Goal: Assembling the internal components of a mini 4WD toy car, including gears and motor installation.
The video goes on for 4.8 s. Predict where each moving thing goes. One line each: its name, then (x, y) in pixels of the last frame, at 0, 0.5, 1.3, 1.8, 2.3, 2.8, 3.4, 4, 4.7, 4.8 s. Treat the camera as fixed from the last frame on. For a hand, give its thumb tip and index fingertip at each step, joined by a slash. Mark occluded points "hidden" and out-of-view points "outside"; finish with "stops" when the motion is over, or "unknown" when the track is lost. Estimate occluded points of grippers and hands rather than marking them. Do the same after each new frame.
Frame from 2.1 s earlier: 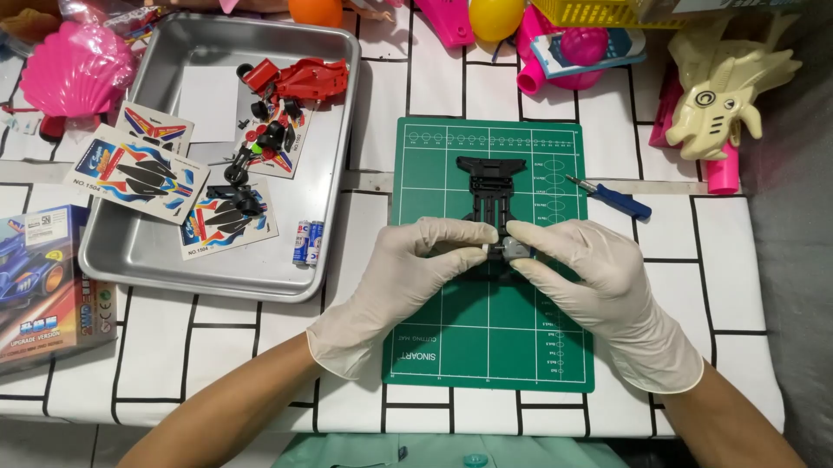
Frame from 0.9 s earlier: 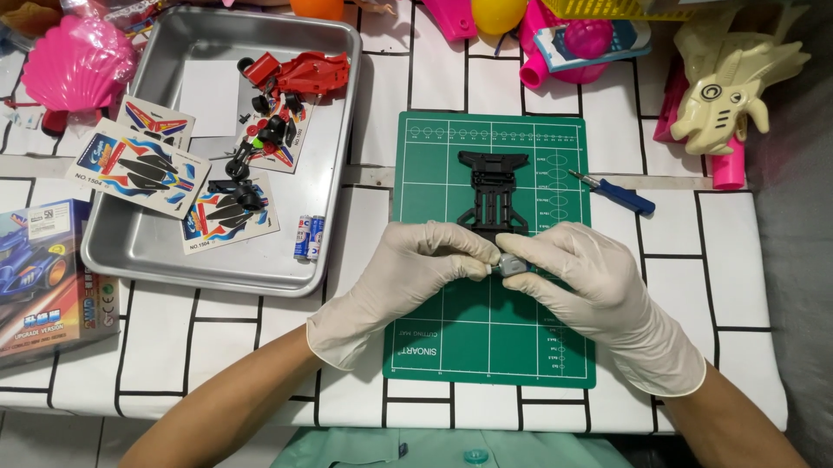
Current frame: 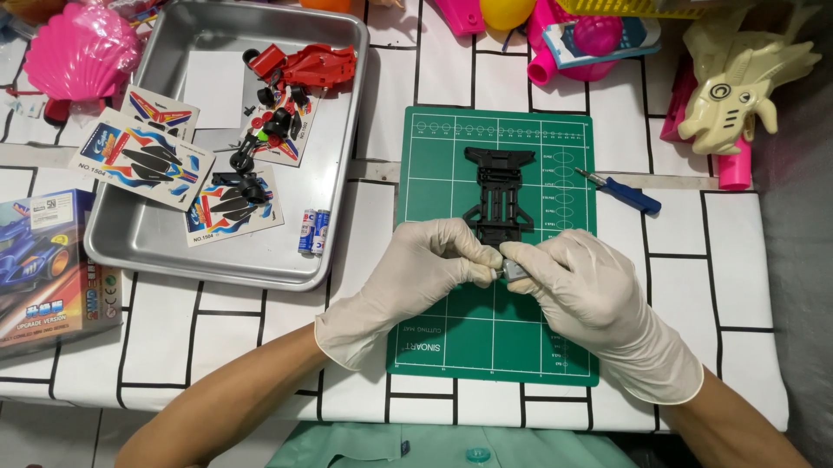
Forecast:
small silver motor with white pinion: (515, 270) (513, 276) (511, 279) (510, 279) (511, 278) (520, 258) (520, 255) (516, 251) (550, 229) (558, 229)
left hand: (500, 276)/(498, 259) (498, 283)/(496, 266) (499, 285)/(497, 268) (501, 283)/(498, 267) (502, 285)/(500, 266) (507, 262)/(514, 229) (508, 266)/(510, 227) (504, 257)/(508, 222) (475, 232)/(484, 201) (475, 235)/(482, 202)
right hand: (505, 271)/(507, 249) (507, 270)/(505, 254) (507, 272)/(504, 255) (506, 273)/(502, 255) (505, 273)/(502, 257) (516, 260)/(518, 236) (517, 255)/(515, 229) (519, 252)/(517, 224) (549, 232)/(552, 210) (560, 232)/(558, 214)

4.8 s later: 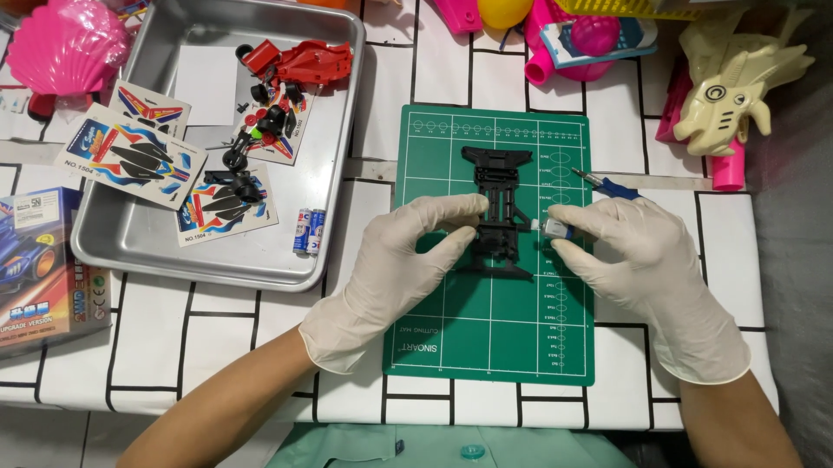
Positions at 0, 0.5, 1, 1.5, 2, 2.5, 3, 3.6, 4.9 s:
left hand: (473, 235)/(481, 202) (471, 241)/(475, 229) (471, 236)/(476, 217) (190, 121)/(205, 102) (224, 139)/(233, 125) (215, 141)/(234, 100) (206, 112)/(222, 83) (331, 152)/(331, 118) (503, 249)/(518, 229)
right hand: (557, 232)/(555, 215) (564, 246)/(561, 226) (567, 248)/(560, 224) (591, 220)/(586, 202) (592, 217)/(585, 199) (590, 220)/(586, 199) (589, 220)/(586, 198) (577, 227)/(577, 208) (514, 253)/(504, 258)

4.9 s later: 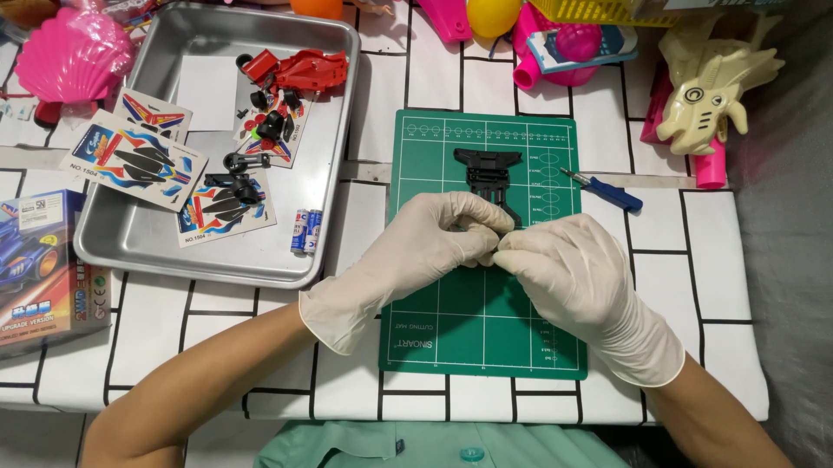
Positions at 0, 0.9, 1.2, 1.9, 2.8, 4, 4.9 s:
left hand: (494, 244)/(509, 225) (465, 273)/(460, 186) (465, 275)/(461, 186) stops
right hand: (504, 246)/(494, 250) (495, 228)/(488, 221) (492, 228)/(490, 225) (496, 223)/(491, 220) (486, 218)/(487, 225) (482, 231)/(475, 204) (491, 228)/(477, 206)

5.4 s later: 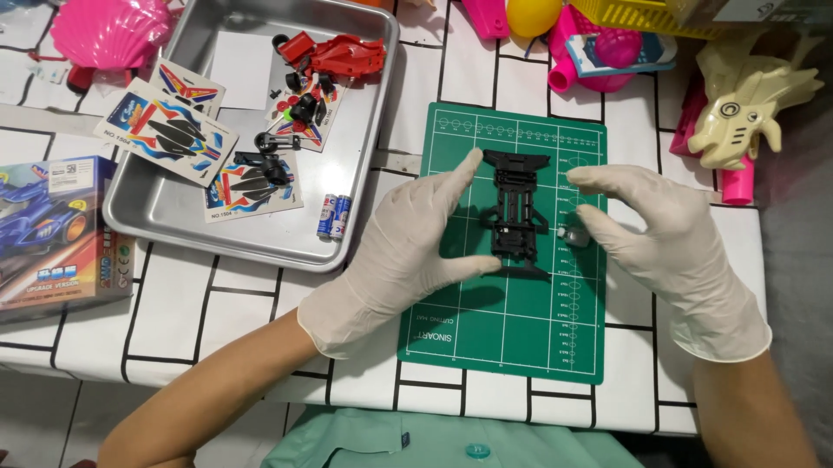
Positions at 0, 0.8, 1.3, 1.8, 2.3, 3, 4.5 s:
left hand: (501, 269)/(475, 153) (284, 120)/(274, 82) (264, 102)/(257, 69) (285, 154)/(285, 95) (259, 140)/(267, 105) (260, 167)/(297, 141) (264, 167)/(297, 133)
right hand: (579, 207)/(580, 176) (634, 179)/(635, 164) (628, 181)/(629, 166) (623, 185)/(626, 167) (620, 184)/(620, 169) stops

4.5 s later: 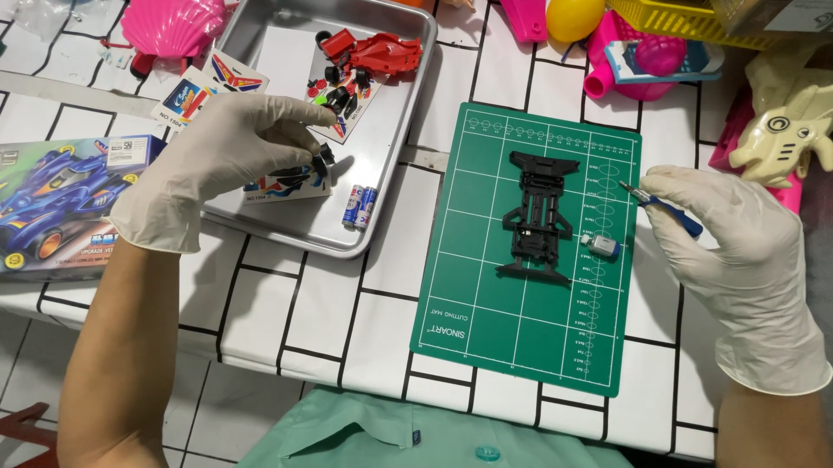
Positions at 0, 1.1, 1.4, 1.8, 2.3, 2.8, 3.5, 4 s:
small metal contact strip: hidden (535, 222) (548, 205) hidden hidden hidden hidden hidden
left hand: (300, 154)/(332, 123) (523, 223)/(551, 188) (533, 215)/(567, 182) (529, 198)/(542, 127) (526, 201)/(535, 141) (523, 203)/(536, 165) (527, 199)/(539, 175) (528, 200)/(544, 172)
right hand: (653, 192)/(649, 178) (554, 239)/(563, 209) (558, 219)/(567, 201) (575, 174)/(563, 167) (553, 175)/(542, 177) (553, 182)/(541, 180) (553, 181)/(541, 174) (561, 178)/(546, 167)

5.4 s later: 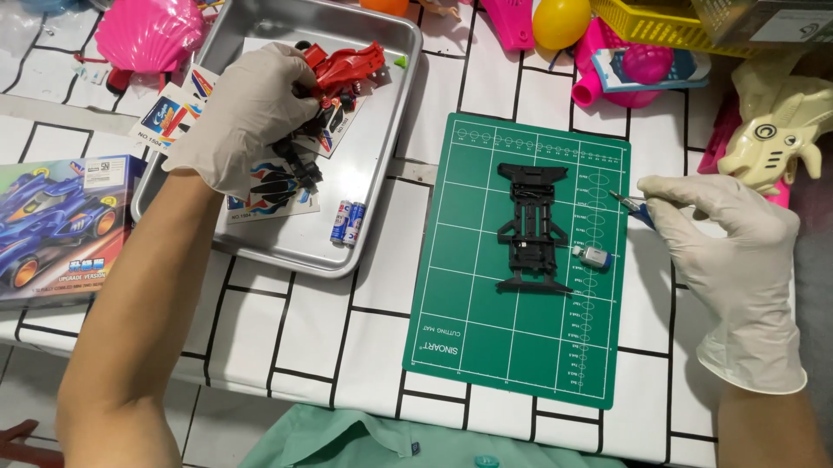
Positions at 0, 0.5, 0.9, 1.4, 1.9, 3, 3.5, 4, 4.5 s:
red toy car body shell: (341, 69) (312, 44) (297, 42) (310, 57) (320, 58) stops
left hand: (315, 104)/(320, 91) (267, 45)/(270, 52) (258, 38)/(263, 35) (286, 72)/(290, 63) (294, 84)/(297, 89) (535, 278)/(543, 196) (555, 264)/(557, 184) (554, 265)/(557, 180) (525, 283)/(529, 193)
right hand: (651, 194)/(650, 182) (653, 195)/(655, 184) (651, 194)/(651, 183) (650, 198)/(650, 182) (655, 198)/(657, 186) (563, 260)/(541, 257) (570, 245)/(558, 245) (569, 238)/(567, 237) (560, 237)/(561, 209)

